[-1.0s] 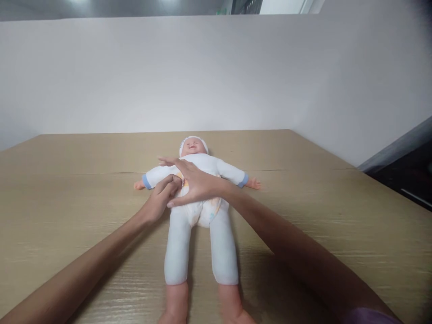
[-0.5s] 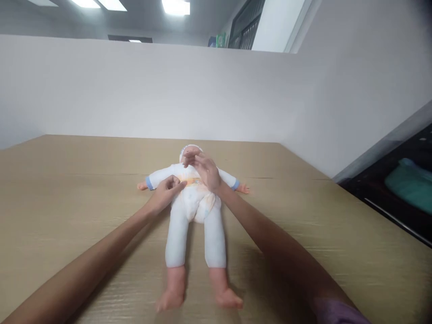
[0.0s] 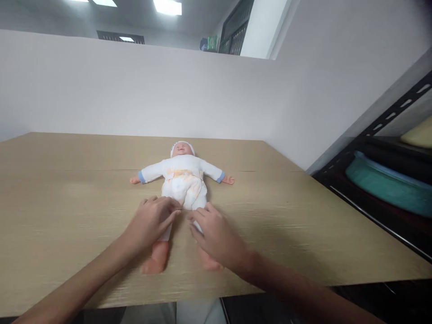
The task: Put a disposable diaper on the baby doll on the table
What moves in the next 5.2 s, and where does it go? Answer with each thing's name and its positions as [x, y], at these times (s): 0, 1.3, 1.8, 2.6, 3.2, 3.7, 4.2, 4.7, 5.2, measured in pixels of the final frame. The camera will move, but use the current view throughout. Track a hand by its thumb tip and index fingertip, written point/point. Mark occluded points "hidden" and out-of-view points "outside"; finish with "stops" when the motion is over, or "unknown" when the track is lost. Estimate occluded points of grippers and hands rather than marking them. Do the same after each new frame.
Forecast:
left hand: [178, 213]/[177, 214] [178, 208]/[172, 199] [176, 204]/[166, 200] [172, 208]/[166, 201] [177, 208]/[171, 212] [178, 209]/[172, 212] [176, 210]/[174, 211] [166, 202]/[164, 205] [168, 205]/[173, 209]
right hand: [192, 223]/[191, 225] [188, 211]/[198, 200] [189, 208]/[199, 206] [196, 220]/[192, 211] [192, 216]/[194, 210] [197, 214]/[198, 206] [197, 214]/[198, 207] [199, 213]/[201, 200] [198, 212]/[202, 201]

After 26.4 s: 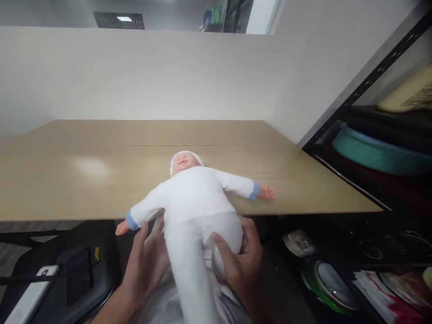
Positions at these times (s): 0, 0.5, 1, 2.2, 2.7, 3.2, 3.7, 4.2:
baby doll in white outfit: [199, 212] [188, 217] [193, 195] [187, 143] [186, 141] [186, 142] [186, 139] [186, 138]
left hand: [152, 214]/[179, 206] [167, 198]/[179, 196] [183, 179]/[183, 175] [179, 131]/[187, 135] stops

